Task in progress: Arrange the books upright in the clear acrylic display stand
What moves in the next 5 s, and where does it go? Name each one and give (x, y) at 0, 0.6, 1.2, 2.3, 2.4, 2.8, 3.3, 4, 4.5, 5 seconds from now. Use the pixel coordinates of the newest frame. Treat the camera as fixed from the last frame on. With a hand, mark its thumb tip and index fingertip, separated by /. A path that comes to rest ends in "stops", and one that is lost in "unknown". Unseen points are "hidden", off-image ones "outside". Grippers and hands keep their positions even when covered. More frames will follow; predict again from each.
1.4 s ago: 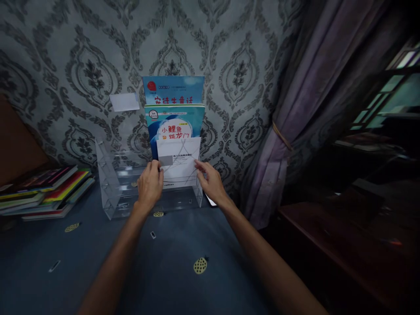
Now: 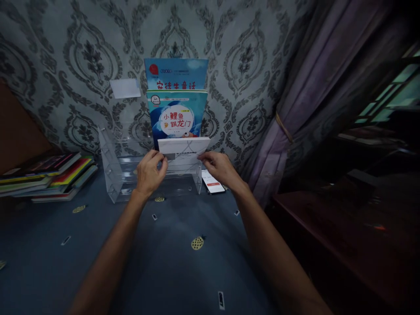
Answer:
black and magenta book with purple starburst cover: (48, 164) (48, 164) (48, 164) (35, 168) (36, 169) (30, 174) (37, 186) (40, 208) (43, 239) (113, 256)
left hand: (164, 158)/(166, 163) (164, 158)/(165, 164) (164, 158)/(166, 163) (63, 171)/(54, 169) (63, 172)/(55, 171) (55, 182)/(55, 178) (47, 207)/(55, 192) (55, 226)/(63, 217) (61, 250)/(71, 239) (126, 281)/(137, 261)
right hand: (205, 162)/(196, 159) (203, 162)/(195, 160) (204, 163)/(195, 161) (164, 230)/(158, 234) (165, 230)/(159, 233) (164, 232)/(158, 235) (163, 233)/(158, 236) (164, 234)/(157, 236) (164, 234)/(157, 236) (165, 231)/(158, 230)

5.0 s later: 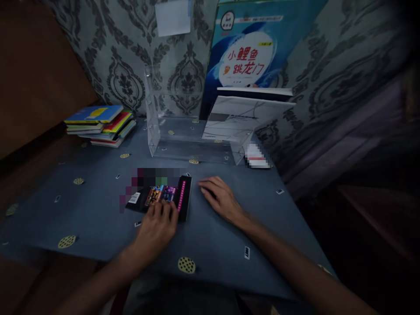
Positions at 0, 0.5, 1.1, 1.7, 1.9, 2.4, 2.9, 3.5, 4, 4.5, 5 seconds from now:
black and magenta book with purple starburst cover: (159, 196) (184, 199) (184, 198) (187, 198) (187, 198) (181, 200) (179, 198) (174, 198) (178, 198) (185, 201) (197, 176)
left hand: (166, 216)/(174, 205) (178, 196)/(178, 185) (160, 188)/(161, 178) (191, 196)/(200, 187) (199, 215)/(210, 207) (168, 225)/(186, 219) (144, 218)/(151, 215) (145, 221)/(150, 216) (169, 224)/(173, 199) (166, 219)/(169, 215) (153, 162)/(146, 180)
right hand: (202, 189)/(194, 187) (192, 202)/(187, 188) (204, 194)/(198, 188) (209, 187)/(202, 185) (209, 187)/(202, 185) (202, 195)/(200, 190) (169, 233)/(158, 218) (161, 191)/(154, 180) (190, 192)/(180, 182) (199, 197)/(188, 195) (214, 189)/(206, 191)

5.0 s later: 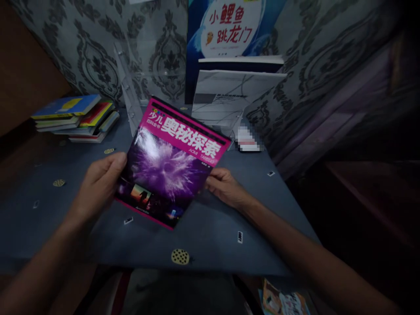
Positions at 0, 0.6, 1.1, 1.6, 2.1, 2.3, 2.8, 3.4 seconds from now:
black and magenta book with purple starburst cover: (170, 164) (174, 188) stops
left hand: (131, 153)/(127, 175) (149, 178)/(148, 183) (155, 177)/(157, 170) (157, 177)/(158, 169) (185, 170)/(189, 168) (184, 170)/(188, 168) (185, 213)/(191, 200) (173, 214)/(179, 199)
right hand: (202, 177)/(195, 180) (199, 170)/(193, 168) (140, 179)/(142, 160) (192, 164)/(183, 156) (198, 181)/(187, 176) (202, 213)/(191, 207) (202, 223)/(190, 217) (204, 212)/(196, 210)

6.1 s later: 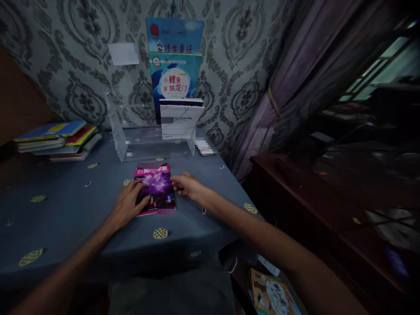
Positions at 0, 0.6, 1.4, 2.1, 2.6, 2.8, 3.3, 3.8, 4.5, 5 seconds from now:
black and magenta book with purple starburst cover: (155, 187) (149, 182) (139, 182) (136, 185) (139, 183) (140, 182) (138, 184) (135, 186) (143, 182) (144, 181)
left hand: (147, 194)/(148, 187) (153, 177)/(151, 177) (133, 202)/(152, 185) (159, 192)/(157, 186) (160, 188)/(160, 185) (160, 187)/(160, 185) (159, 189)/(161, 186) (127, 205)/(125, 189) (144, 207)/(142, 198) (146, 204)/(146, 197)

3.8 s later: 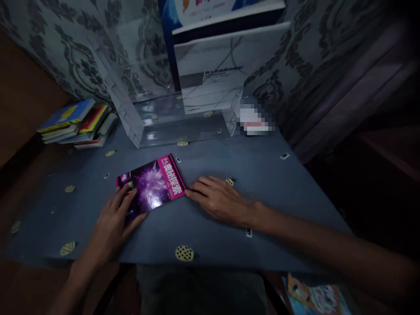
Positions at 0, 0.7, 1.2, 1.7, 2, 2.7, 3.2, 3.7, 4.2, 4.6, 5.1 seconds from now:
black and magenta book with purple starburst cover: (150, 187) (160, 179) (161, 179) (161, 180) (159, 182) (163, 178) (159, 177) (166, 184) (171, 185) (173, 181) (192, 164)
left hand: (143, 210)/(140, 189) (161, 218)/(160, 203) (164, 215)/(164, 202) (160, 216)/(164, 207) (156, 216)/(161, 209) (151, 180)/(152, 171) (147, 161)/(147, 154) (150, 168)/(155, 161) (149, 168)/(155, 159) (149, 169)/(154, 159) (169, 151)/(172, 145)
right hand: (196, 198)/(185, 194) (197, 161)/(187, 157) (196, 162)/(184, 155) (181, 200)/(167, 201) (180, 204)/(168, 204) (174, 218)/(159, 211) (176, 182)/(179, 162) (183, 172)/(187, 154) (188, 165)/(193, 147) (188, 163)/(195, 146) (212, 139)/(210, 142)

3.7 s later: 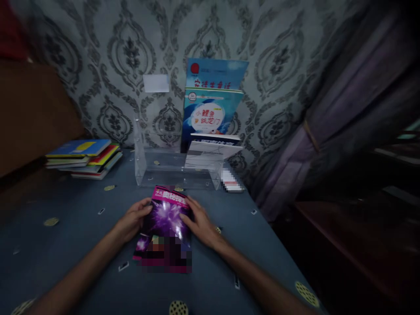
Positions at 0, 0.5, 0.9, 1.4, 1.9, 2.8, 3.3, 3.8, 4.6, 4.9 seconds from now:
black and magenta book with purple starburst cover: (164, 225) (170, 226) (173, 223) (191, 209) (208, 163) (212, 140) (209, 147) (207, 150) stops
left hand: (157, 207)/(158, 201) (156, 207)/(159, 199) (156, 208)/(159, 199) (178, 196)/(176, 190) (195, 154)/(190, 148) (196, 138)/(195, 130) (192, 143)/(190, 134) stops
right hand: (180, 215)/(183, 199) (189, 209)/(189, 194) (189, 208)/(191, 194) (208, 191)/(205, 193) (229, 150)/(224, 152) (231, 135)/(226, 133) (228, 141)/(223, 139) (227, 144)/(222, 142) (227, 150)/(219, 142) (226, 150)/(220, 142)

